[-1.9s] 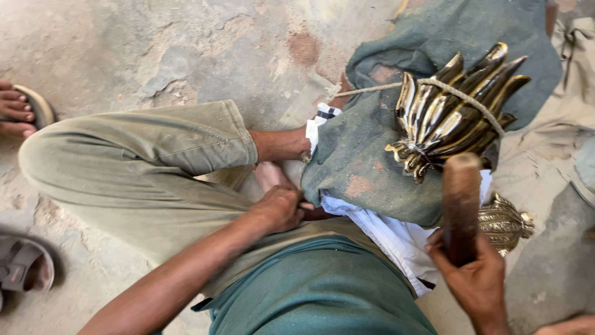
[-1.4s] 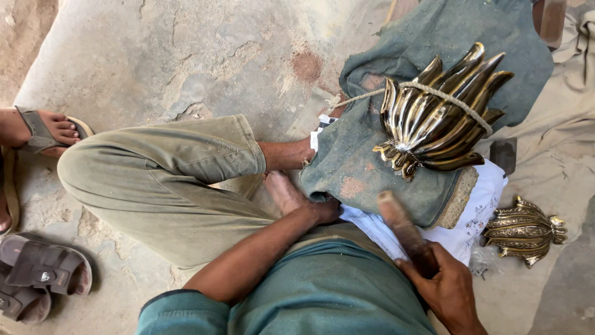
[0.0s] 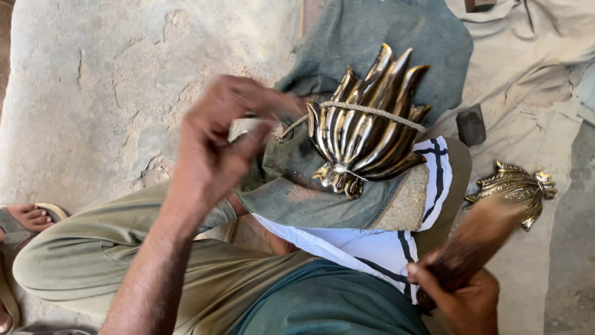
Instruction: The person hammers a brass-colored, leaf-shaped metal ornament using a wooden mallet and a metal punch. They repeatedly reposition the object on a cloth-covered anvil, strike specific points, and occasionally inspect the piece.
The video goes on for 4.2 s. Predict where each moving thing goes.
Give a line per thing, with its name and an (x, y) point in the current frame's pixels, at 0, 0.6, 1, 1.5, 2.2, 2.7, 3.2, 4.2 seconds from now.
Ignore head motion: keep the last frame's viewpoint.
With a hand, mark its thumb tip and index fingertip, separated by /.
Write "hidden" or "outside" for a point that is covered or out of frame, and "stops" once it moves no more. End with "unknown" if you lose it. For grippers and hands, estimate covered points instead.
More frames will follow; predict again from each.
wooden mallet stick: (468, 249) (491, 237) (529, 254) (522, 262) (504, 243) (488, 233) (542, 256) (531, 230)
metal punch: (277, 102) (417, 170) (423, 176) (429, 181) (426, 182) (418, 182) (416, 179) (413, 174)
left hand: (266, 130)/(276, 114) (400, 175)/(435, 158) (413, 181)/(439, 162) (428, 176)/(442, 170) (427, 184)/(440, 172) (410, 180)/(440, 170) (397, 178)/(435, 169) (392, 172)/(420, 163)
right hand: (418, 269)/(426, 261) (442, 272)/(458, 257) (459, 284)/(484, 267) (459, 263)/(490, 259) (461, 262)/(485, 255) (460, 265)/(489, 258) (468, 251)/(491, 254) (469, 252)/(494, 246)

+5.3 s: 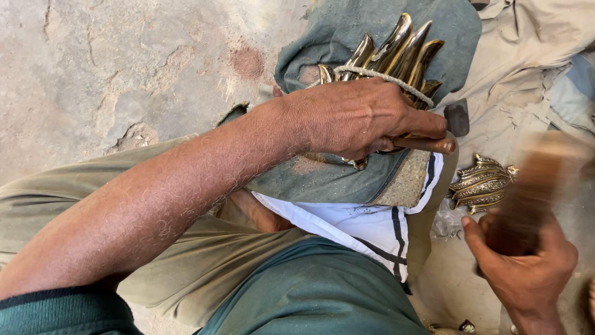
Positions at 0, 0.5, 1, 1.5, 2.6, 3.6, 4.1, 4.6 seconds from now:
wooden mallet stick: (525, 200) (534, 200) (497, 181) (549, 242) (535, 151) (524, 128) (524, 122) (594, 96)
metal punch: (420, 143) (422, 141) (415, 137) (409, 137) (393, 107) (393, 109) (383, 105) (378, 103)
left hand: (404, 145)/(437, 128) (400, 143)/(434, 126) (394, 143)/(436, 120) (385, 141)/(427, 123) (378, 133)/(408, 93) (377, 129)/(406, 86) (375, 127)/(400, 85) (369, 126)/(390, 90)
right hand: (472, 221)/(499, 216) (471, 223)/(494, 215) (472, 226)/(499, 212) (505, 214)/(531, 213) (517, 192)/(539, 166) (553, 159)/(570, 141) (569, 161)/(581, 139) (567, 163)/(561, 128)

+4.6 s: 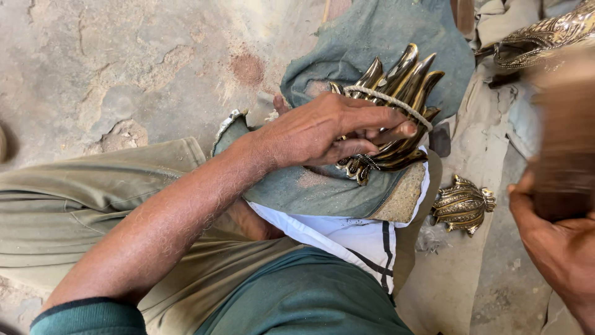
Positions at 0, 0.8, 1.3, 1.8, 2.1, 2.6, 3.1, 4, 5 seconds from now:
wooden mallet stick: (563, 149) (497, 144) (482, 141) (471, 139) (511, 93) (474, 106) (484, 71) (457, 79) (387, 253)
metal punch: (391, 135) (384, 128) (379, 130) (364, 129) (357, 127) (351, 113) (344, 112) (336, 125) outside
grey-green cloth: (361, 104) (361, 104) (361, 104) (361, 104) (361, 104) (361, 104) (361, 104) (361, 104) (344, 102)
left hand: (381, 155)/(404, 124) (376, 150)/(394, 116) (371, 151)/(388, 119) (366, 147)/(378, 123) (355, 144)/(366, 121) (353, 138)/(357, 108) (349, 136)/(351, 108) (339, 140)/(345, 119) (383, 10)/outside
right hand: (537, 201)/(536, 172) (522, 185)/(526, 170) (527, 179)/(532, 148) (544, 165)/(540, 133) (545, 167)/(557, 115) (539, 135)/(536, 93) (548, 111)/(543, 81) (522, 135)/(506, 91) (387, 234)/(394, 217)

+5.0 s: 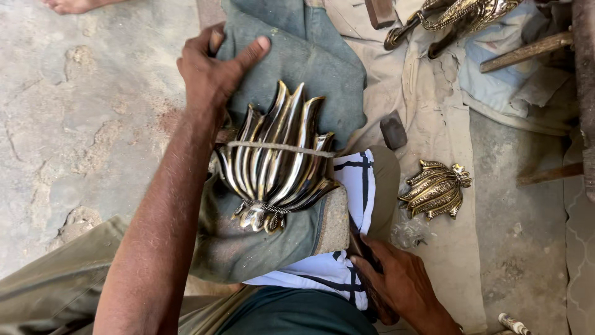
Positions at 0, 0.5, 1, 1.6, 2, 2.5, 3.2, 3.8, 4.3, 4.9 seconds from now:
metal punch: (216, 39) (207, 135) (126, 93) (236, 279) (269, 295) (246, 210) (246, 189) (292, 239) hidden hidden
large brass leaf-shaped ornament: (276, 160) (276, 160) (276, 160) (276, 160) (276, 160) (276, 160) (276, 160) (318, 179) (294, 148) (308, 157)
thin rope: (279, 147) (279, 147) (279, 147) (279, 147) (279, 147) (279, 147) (297, 178) (318, 228) (296, 199) (308, 190)
grey-green cloth: (279, 135) (291, 134) (298, 154) stops
left hand: (264, 49)/(227, 29) (227, 118)/(220, 121) (129, 104)/(141, 112) (268, 240)/(242, 254) (282, 290)/(283, 246) (250, 187)/(251, 165) (249, 184)/(245, 165) (314, 234)/(288, 179) (289, 202)/(271, 141) (293, 201)/(247, 136)
right hand: (359, 258)/(365, 236) (415, 136)/(418, 126) (372, 198)/(371, 186) (368, 227)/(367, 216) (367, 236)/(366, 224) (377, 199)/(380, 183) (342, 185)/(342, 167) (360, 193)/(349, 178) (333, 202)/(317, 181) (340, 169)/(338, 149)

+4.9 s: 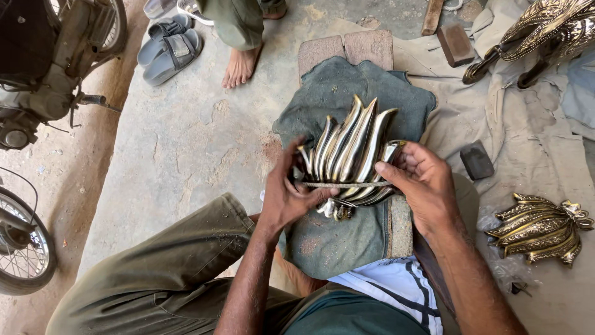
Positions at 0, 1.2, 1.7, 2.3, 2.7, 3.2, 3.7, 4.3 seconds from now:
wooden mallet stick: (430, 274) (430, 274) (430, 274) (430, 274) (430, 274) (430, 274) (430, 274) (459, 265)
metal punch: hidden hidden hidden (319, 202) (317, 208) (313, 207) (259, 189) (283, 89)
large brass leaf-shaped ornament: (349, 158) (325, 139) (330, 145) (334, 156) (334, 158) (328, 153) (322, 165) (322, 165)
thin rope: (346, 185) (320, 152) (329, 149) (339, 170) stops
left hand: (333, 195)/(301, 141) (335, 191)/(307, 131) (339, 195)/(316, 130) (342, 206)/(320, 136) (341, 212)/(310, 143) (337, 209)/(316, 139) (271, 192)/(275, 177) (293, 96)/(293, 96)
right hand: (378, 169)/(380, 154) (314, 141)/(323, 111) (345, 143)/(347, 114) (343, 193)/(348, 144) (375, 202)/(386, 159) (333, 225)/(324, 181) (426, 224)/(429, 194) (474, 294)/(475, 281)

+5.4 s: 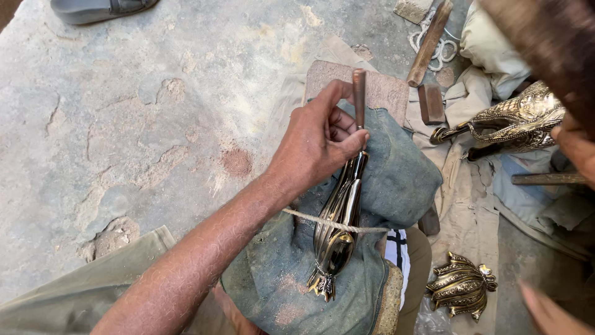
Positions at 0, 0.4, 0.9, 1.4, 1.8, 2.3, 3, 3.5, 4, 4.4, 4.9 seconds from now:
wooden mallet stick: (549, 47) (482, 77) (486, 99) (541, 128) (505, 79) (454, 80) (561, 90) (547, 85) (487, 91) (450, 103) (453, 116)
metal punch: (359, 107) (384, 111) (392, 114) (378, 115) (382, 113) (381, 118) (386, 117) (378, 119) (376, 125) (375, 125) (376, 133)
left hand: (365, 136)/(363, 102) (373, 141)/(381, 102) (376, 142)/(392, 103) (366, 138)/(379, 112) (371, 144)/(379, 104) (373, 152)/(380, 113) (368, 149)/(382, 113) (373, 153)/(379, 113) (364, 153)/(378, 123) (366, 158)/(374, 123) (362, 161)/(375, 133)
right hand: (500, 168)/(516, 150) (472, 168)/(482, 157) (494, 172)/(508, 157) (502, 169)/(513, 172) (511, 148)/(510, 141) (511, 125)/(496, 100) (494, 122)/(508, 80) (497, 132)/(496, 105) (485, 144)/(484, 111) (490, 150)/(478, 116) (485, 163)/(485, 131)

